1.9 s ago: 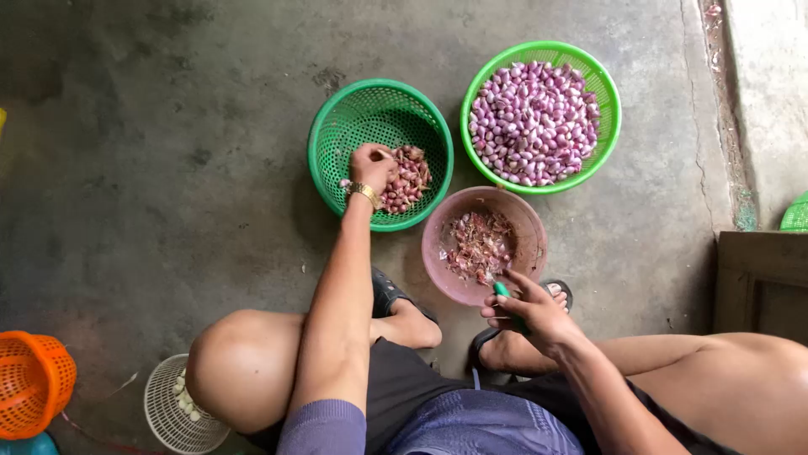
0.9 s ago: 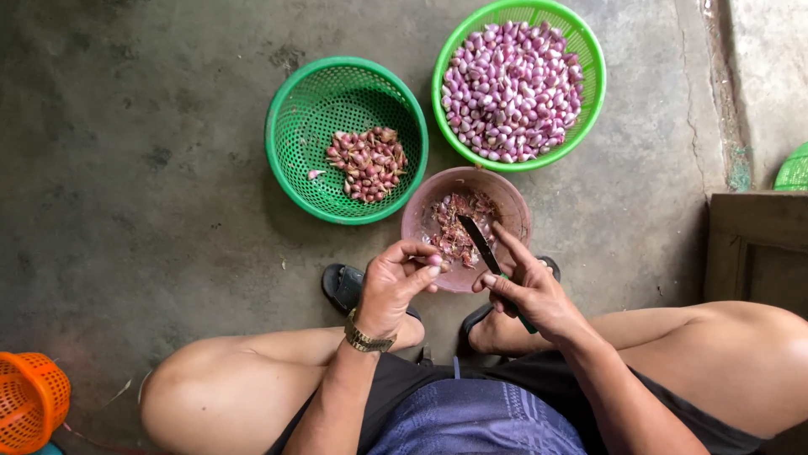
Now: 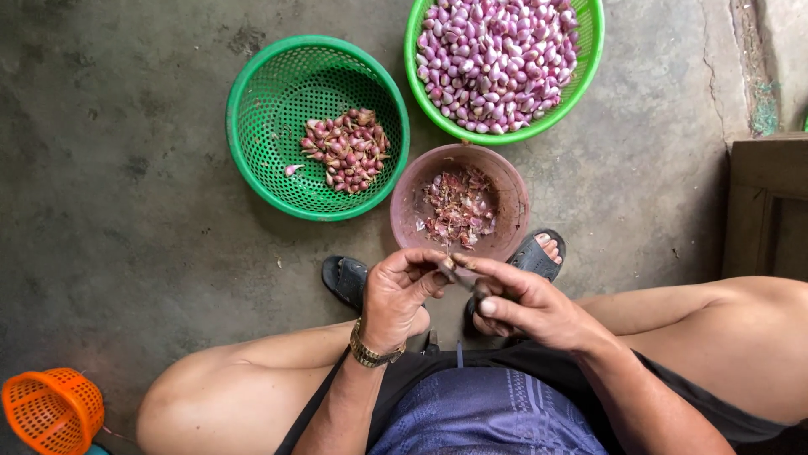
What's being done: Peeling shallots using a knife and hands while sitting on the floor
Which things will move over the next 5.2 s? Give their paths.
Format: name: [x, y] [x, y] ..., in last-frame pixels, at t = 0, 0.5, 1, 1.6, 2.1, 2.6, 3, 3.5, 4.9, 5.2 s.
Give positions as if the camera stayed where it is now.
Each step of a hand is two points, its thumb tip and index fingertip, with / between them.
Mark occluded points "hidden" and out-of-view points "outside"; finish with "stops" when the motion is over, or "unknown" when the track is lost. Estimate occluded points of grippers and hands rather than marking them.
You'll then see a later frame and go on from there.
green-handled knife: [478, 291] [474, 289] [474, 283] [494, 281] [475, 284] [494, 264] [488, 289] [484, 283] [505, 248] [490, 269]
left hand: [448, 272]/[439, 254] [462, 282]/[447, 266] [462, 279]/[450, 268] [432, 259]/[425, 251] [457, 272]/[442, 265] [446, 265]/[447, 260] [447, 274]/[439, 260] [449, 274]/[443, 258] [352, 151]/[349, 144] [334, 176]/[336, 175]
right hand: [489, 302]/[463, 255] [487, 310]/[460, 268] [483, 303]/[461, 269] [496, 282]/[477, 245] [486, 305]/[462, 263] [494, 269]/[482, 244] [492, 296]/[468, 256] [490, 295]/[465, 255] [497, 239]/[479, 243] [464, 270]/[468, 225]

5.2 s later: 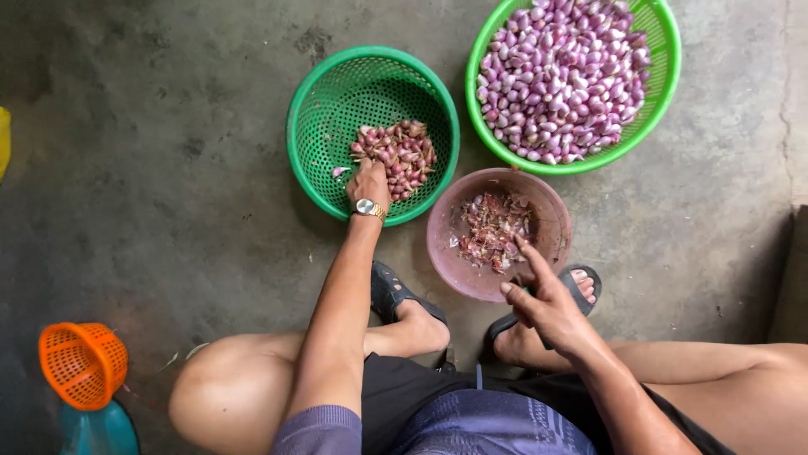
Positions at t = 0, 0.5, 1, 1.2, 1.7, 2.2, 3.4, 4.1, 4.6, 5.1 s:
green-handled knife: [532, 291] [526, 287] [515, 289] [523, 297] [515, 306] [515, 297] [514, 299] [521, 298] [532, 293] [528, 294]
small pale shallot: hidden hidden [470, 233] [481, 265] [482, 268] [491, 278] [495, 279] stops
left hand: [382, 174]/[384, 173] [384, 186]/[383, 175] [467, 243]/[465, 221] [483, 275]/[479, 257] [489, 279]/[477, 261] [503, 288]/[487, 276] [503, 286]/[488, 274] [494, 281]/[481, 262] [495, 280]/[489, 265] [497, 281]/[490, 264]
right hand: [505, 287]/[515, 243] [504, 286]/[508, 237] [519, 288]/[498, 247] [521, 296]/[499, 259] [513, 321]/[492, 271] [511, 312]/[495, 277] [518, 317]/[503, 275] [523, 313]/[504, 268] [530, 301]/[513, 261] [526, 301]/[510, 265]

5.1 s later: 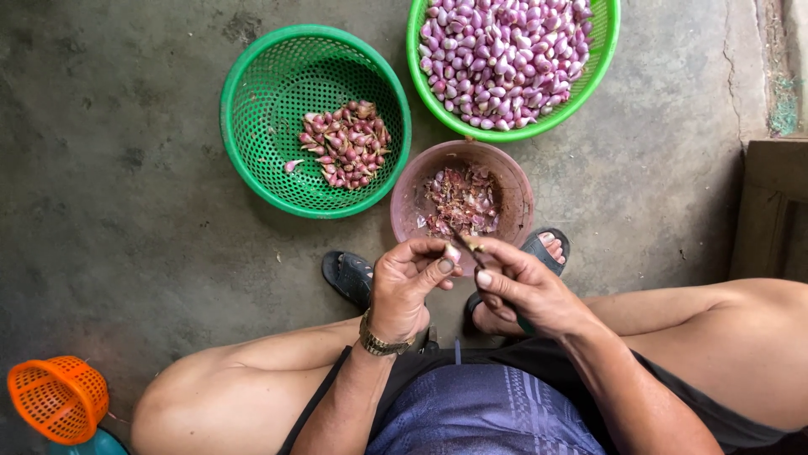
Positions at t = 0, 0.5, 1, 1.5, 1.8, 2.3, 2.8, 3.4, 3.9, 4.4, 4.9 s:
green-handled knife: [484, 270] [478, 278] [481, 281] [474, 282] [479, 275] [498, 251] [518, 232] [478, 265] [476, 271] stops
slender pink shallot: [292, 164] [292, 164] [292, 164] [292, 164] [292, 164] [292, 164] hidden hidden [435, 239] [445, 250] [445, 255]
left hand: [452, 262]/[444, 246] [452, 261]/[439, 244] [449, 263]/[441, 241] [449, 261]/[440, 240] [451, 261]/[443, 244] [432, 250]/[437, 230] [349, 130]/[339, 120] [331, 160]/[337, 154] [440, 248]/[433, 227] [447, 256]/[440, 239] [460, 270]/[444, 251]
right hand: [482, 279]/[463, 244] [481, 293]/[456, 248] [479, 294]/[459, 237] [478, 301]/[454, 247] [480, 291]/[456, 246] [495, 256]/[482, 216] [490, 239]/[492, 250] [469, 254]/[454, 222] [483, 269]/[453, 238] [480, 300]/[452, 245] [480, 297]/[453, 251]

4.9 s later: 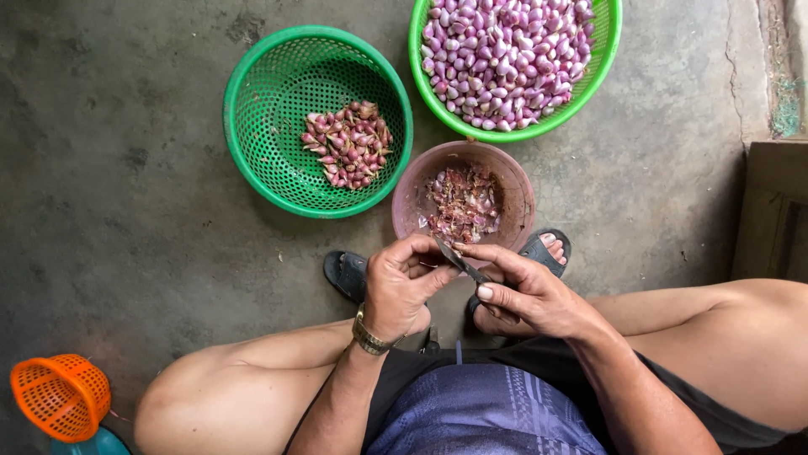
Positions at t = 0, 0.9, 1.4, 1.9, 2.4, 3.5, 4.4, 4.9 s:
green-handled knife: [477, 277] [482, 279] [487, 281] [486, 278] [488, 276] [489, 274] [515, 245] [478, 249]
left hand: [461, 270]/[445, 251] [449, 254]/[434, 243] [468, 265]/[457, 256] [447, 255]/[440, 238] [454, 258]/[447, 241] [454, 255]/[441, 232] [379, 141]/[365, 120] [359, 179]/[360, 175]
right hand: [481, 297]/[454, 251] [485, 294]/[461, 244] [482, 276]/[467, 252] [488, 288]/[461, 243] [491, 287]/[464, 248] [485, 273]/[462, 234] [505, 232]/[486, 215] [474, 257]/[462, 218]

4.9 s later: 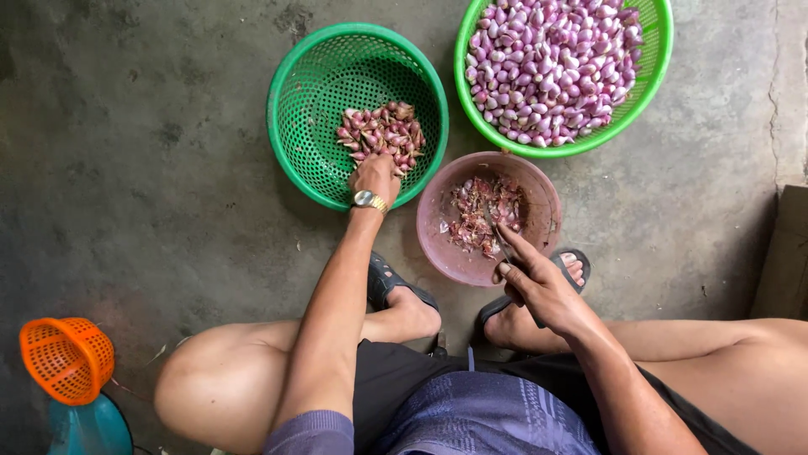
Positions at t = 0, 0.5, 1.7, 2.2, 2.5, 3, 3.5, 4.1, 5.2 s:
green-handled knife: [509, 259] [515, 285] [524, 279] [516, 286] [514, 285] [527, 284] [516, 282] [516, 283] [540, 276]
small purple shallot: hidden [479, 238] [487, 255] [486, 262] [496, 267] [482, 252] [483, 254] [485, 255] [474, 254]
left hand: [389, 176]/[390, 172] [482, 249]/[476, 225] [487, 260]/[487, 245] [498, 265]/[477, 253] [506, 273]/[491, 262] [483, 259]/[478, 242] [485, 258]/[476, 245] [489, 263]/[474, 248] [473, 254]/[464, 246]
right hand: [504, 266]/[495, 226] [516, 282]/[497, 232] [524, 285]/[509, 252] [517, 304]/[498, 260] [517, 299]/[503, 264] [529, 285]/[512, 235] [518, 301]/[498, 248] [515, 299]/[495, 249] [524, 272]/[514, 226]

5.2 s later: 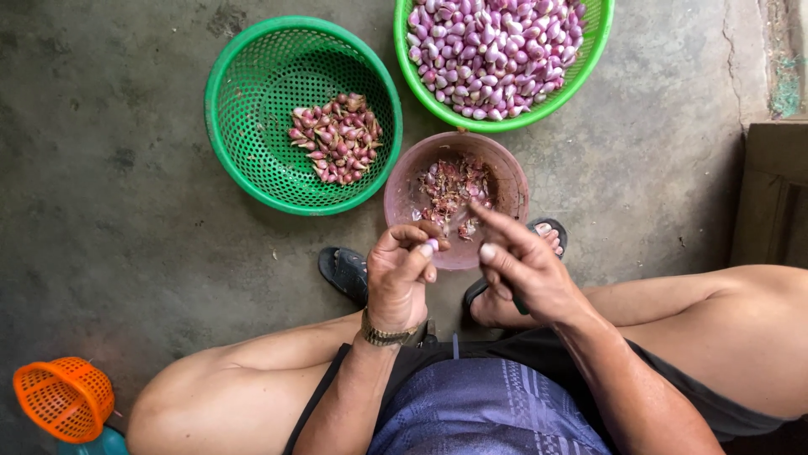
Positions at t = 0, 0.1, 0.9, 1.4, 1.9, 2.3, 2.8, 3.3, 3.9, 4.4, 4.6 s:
green-handled knife: [499, 259] [499, 245] [466, 240] [477, 247] [468, 271] [469, 270] [479, 270] [474, 271] [486, 255] [471, 270] [473, 269]
small pink shallot: hidden hidden hidden [413, 204] [438, 244] [438, 252] [432, 238] [442, 250] [434, 241] stops
left hand: [431, 246]/[422, 238] [424, 228]/[421, 222] [330, 180]/[331, 176] [415, 199]/[414, 190] [443, 250]/[431, 235] [454, 260]/[439, 254] [419, 242]/[421, 232] [451, 253]/[436, 248] [427, 239]/[430, 235] [443, 250]/[431, 236] [445, 250]/[432, 237]
right hand: [483, 257]/[467, 211] [491, 237]/[481, 189] [459, 260]/[462, 203] [481, 247]/[455, 213] [476, 291]/[449, 243] [472, 291]/[445, 246] [484, 278]/[457, 232] [476, 287]/[451, 244] [485, 260]/[473, 223] [474, 288]/[448, 241] [477, 284]/[450, 241]

